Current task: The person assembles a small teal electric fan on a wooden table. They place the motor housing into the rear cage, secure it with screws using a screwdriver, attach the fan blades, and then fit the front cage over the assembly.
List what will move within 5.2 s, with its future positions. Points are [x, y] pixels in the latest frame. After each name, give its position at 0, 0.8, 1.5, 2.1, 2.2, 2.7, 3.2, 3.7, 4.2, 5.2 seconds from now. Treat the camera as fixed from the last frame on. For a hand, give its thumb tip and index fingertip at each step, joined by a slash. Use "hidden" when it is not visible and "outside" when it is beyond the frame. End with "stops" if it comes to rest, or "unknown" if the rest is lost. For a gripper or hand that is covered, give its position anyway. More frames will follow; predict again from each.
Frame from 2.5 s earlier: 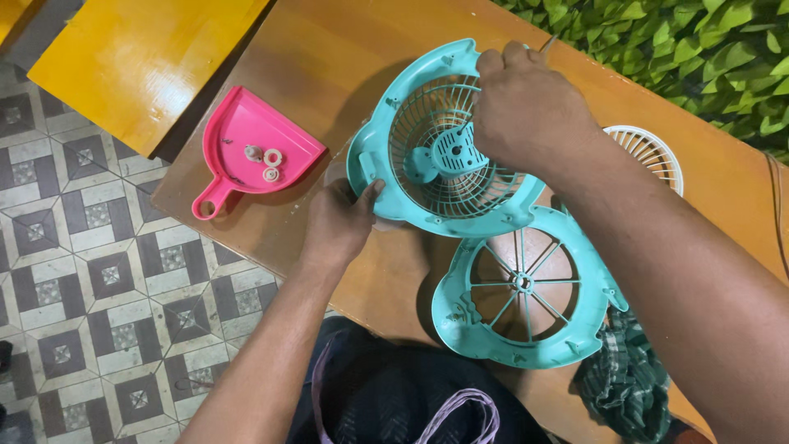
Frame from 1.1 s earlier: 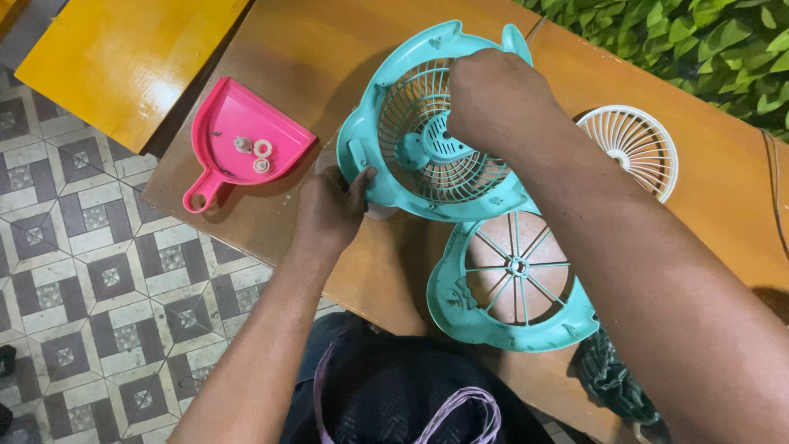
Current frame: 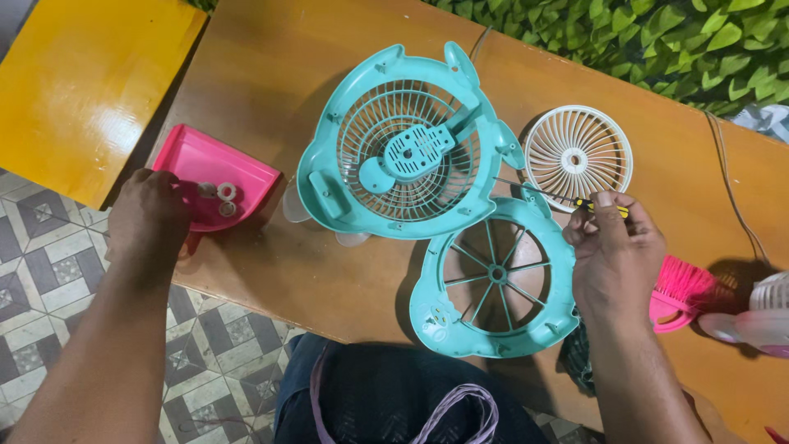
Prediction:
yellow and black screwdriver: [577, 202] [632, 165] [496, 151] [490, 108] [489, 108] [486, 109] [488, 112] [535, 50] [476, 95] [475, 100]
left hand: [181, 191]/[176, 187] [284, 183]/[296, 189] [386, 149]/[378, 147] [320, 190]/[320, 219] [319, 190]/[321, 219] [317, 190]/[322, 222] stops
right hand: [607, 195]/[599, 197] [631, 148]/[618, 160] [478, 157]/[481, 149] [467, 144]/[451, 136] [465, 141]/[450, 134] [465, 142]/[448, 133] [469, 145]/[455, 139] [529, 24]/[527, 52] [467, 86]/[483, 94] [464, 96]/[478, 102]

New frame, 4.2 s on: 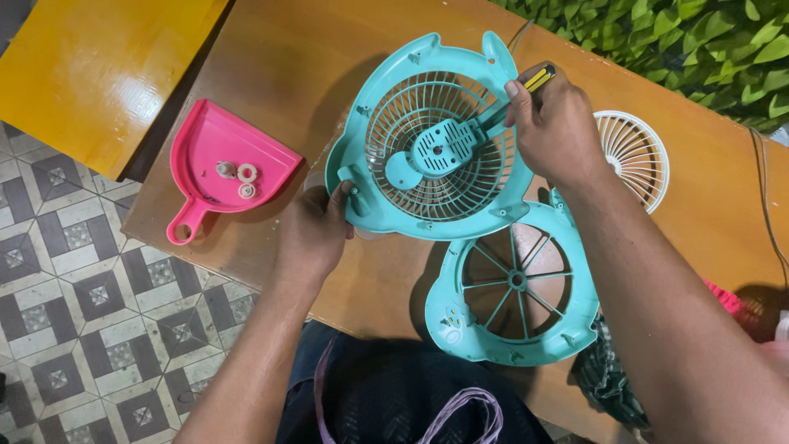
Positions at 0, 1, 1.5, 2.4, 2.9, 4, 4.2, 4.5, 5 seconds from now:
yellow and black screwdriver: [518, 95] [517, 100] [516, 107] [506, 110] [492, 119] hidden hidden hidden hidden
left hand: [348, 182]/[346, 220] [348, 181]/[346, 219] [348, 180]/[345, 219] [348, 181]/[346, 220] [348, 181]/[347, 218] [348, 183]/[341, 211] [351, 182]/[345, 209] [346, 182]/[344, 208] [348, 180]/[337, 205]
right hand: [510, 84]/[524, 94] [505, 95]/[519, 102] [507, 103]/[519, 104] [492, 116]/[509, 102] [491, 114]/[510, 93] [492, 110]/[512, 109] [506, 125]/[509, 101] [503, 121]/[517, 100] [488, 106]/[510, 117]

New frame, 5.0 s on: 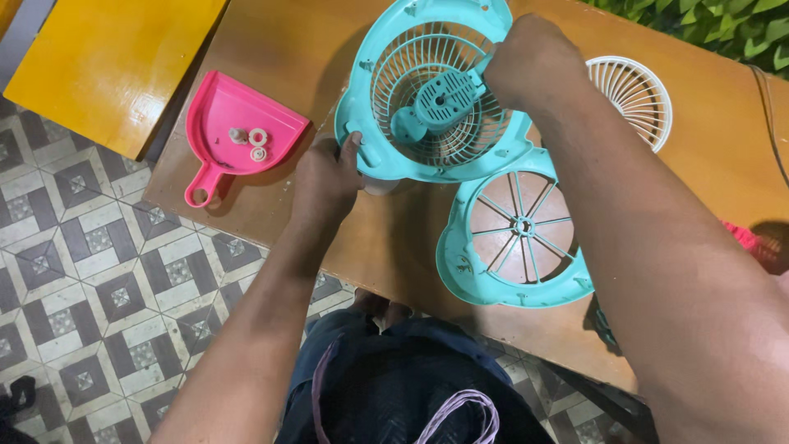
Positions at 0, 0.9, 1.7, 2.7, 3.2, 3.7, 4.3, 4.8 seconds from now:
teal rear fan cage with motor housing: [436, 89] [453, 97] stops
teal penguin-shaped front fan cage: [521, 227] [521, 227] [521, 227] [521, 227] [521, 227] [521, 227] [521, 227] [663, 221]
translucent three-blade fan propeller: [380, 185] [386, 188] [334, 223] [463, 82] [466, 83] [459, 88] [465, 105] [465, 105]
yellow and black screwdriver: hidden [600, 351] [602, 355] hidden hidden hidden [598, 310] [598, 310]
left hand: [359, 134]/[349, 163] [373, 197]/[362, 169] [344, 234]/[324, 205] [462, 99]/[458, 54] [465, 103]/[462, 57] [459, 109]/[457, 64] [449, 308]/[457, 256] [486, 300]/[489, 269]
right hand: [495, 53]/[518, 65] [598, 340]/[614, 328] [601, 341]/[612, 339] [524, 97]/[526, 80] [508, 117]/[506, 101] [557, 151]/[566, 130] [562, 296]/[549, 300] [774, 334]/[714, 314]

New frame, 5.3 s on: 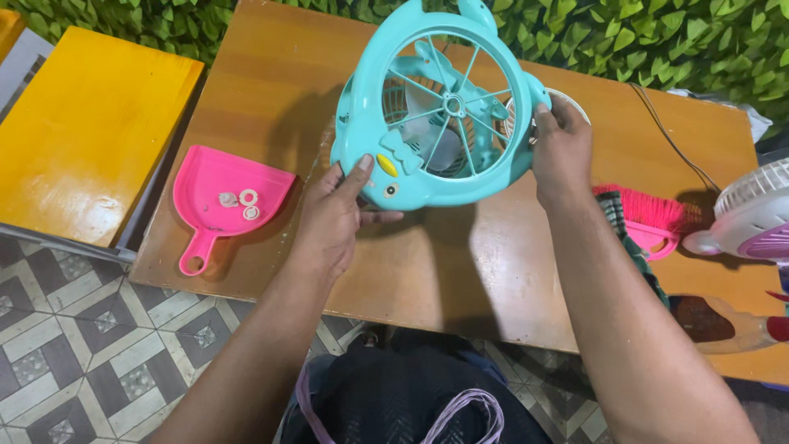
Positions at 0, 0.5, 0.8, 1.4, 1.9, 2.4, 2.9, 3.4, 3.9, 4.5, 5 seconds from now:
teal rear fan cage with motor housing: [422, 133] [422, 133] [422, 133] [422, 133] [414, 122] [412, 125] [403, 154] [397, 153] [399, 159] [397, 151] [399, 159]
teal penguin-shaped front fan cage: [446, 109] [418, 101] [415, 110] [414, 123] [417, 125] [412, 126] [402, 157] [397, 158] [401, 163] [399, 151] [404, 159]
translucent three-blade fan propeller: [428, 133] [428, 133] [428, 133] [428, 133] [418, 114] [413, 116] [407, 143] [400, 145] [402, 153] [399, 142] [400, 150]
left hand: [366, 159]/[381, 156] [343, 138]/[351, 148] [335, 148]/[337, 149] [339, 168]/[324, 145] [359, 174]/[346, 159] [358, 184]/[341, 166] [308, 159]/[312, 160] [299, 157]/[311, 164] [304, 171]/[317, 171] [304, 168]/[315, 178] [311, 171]/[318, 179]
right hand: [540, 108]/[537, 99] [514, 100]/[512, 93] [506, 102]/[508, 95] [505, 107]/[505, 103] [502, 99]/[496, 89] [496, 85]/[487, 96] [501, 155]/[480, 164] [489, 159]/[470, 170] [488, 171]/[468, 176] [484, 129]/[469, 147] [476, 127]/[462, 148]

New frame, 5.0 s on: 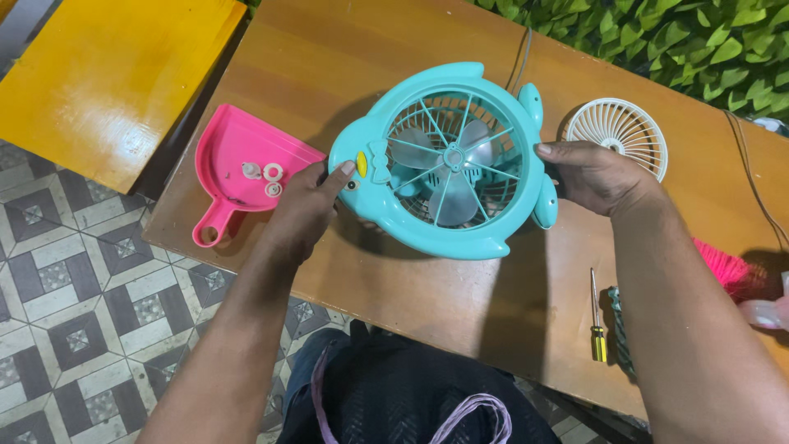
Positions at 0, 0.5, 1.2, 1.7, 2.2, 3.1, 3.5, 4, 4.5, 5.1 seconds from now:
teal rear fan cage with motor housing: [446, 163] [447, 164] [470, 131] [464, 179] stops
teal penguin-shaped front fan cage: [450, 159] [449, 163] [454, 200] [449, 218] [448, 217] [457, 211] stops
yellow and black screwdriver: [597, 321] [597, 321] [597, 321] [597, 321] [597, 321] [589, 324] [585, 316] [583, 316] [524, 337] [497, 301]
small metal screw: hidden hidden hidden hidden hidden hidden hidden hidden [418, 298] [470, 295]
left hand: [348, 165]/[354, 171] [350, 169]/[352, 181] [346, 189]/[358, 146] [356, 221]/[369, 191] [370, 232]/[380, 194] [253, 200]/[246, 186] [222, 180]/[213, 177] [211, 182]/[201, 180] [414, 302]/[416, 306] [465, 294]/[468, 300]
right hand: [543, 145]/[519, 161] [544, 149]/[520, 147] [549, 171]/[563, 145] [527, 241]/[542, 201] [533, 228]/[547, 198] [579, 325]/[592, 326] [580, 320]/[593, 322] [587, 322]/[594, 327] [500, 331]/[505, 327] [479, 304]/[485, 293]

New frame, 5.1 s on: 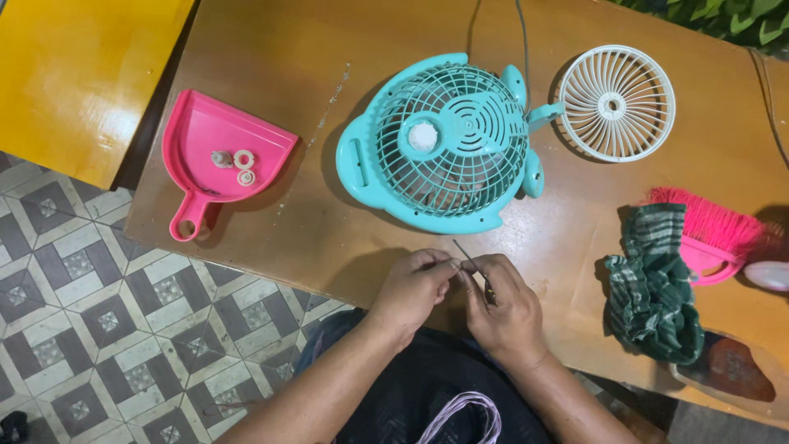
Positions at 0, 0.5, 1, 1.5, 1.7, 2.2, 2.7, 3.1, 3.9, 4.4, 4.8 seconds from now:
yellow and black screwdriver: [478, 274] [534, 229] [513, 223] [488, 231] [482, 230] [551, 229] [563, 224] [554, 223] [532, 210] [513, 193] [502, 197]
small metal screw: [457, 266] [506, 224] [494, 213] hidden hidden hidden hidden hidden hidden hidden hidden
left hand: [454, 266]/[459, 271] [413, 219]/[412, 219] [405, 203]/[407, 219] [405, 200]/[407, 212] [406, 199]/[412, 209] stops
right hand: [466, 276]/[471, 264] [512, 228]/[511, 224] [493, 219]/[498, 214] [495, 240]/[492, 213] [492, 251]/[492, 210] [555, 242]/[553, 232] [563, 236]/[558, 229] [553, 227]/[553, 217] [530, 220]/[540, 208] [519, 206]/[522, 167] [500, 203]/[507, 181]

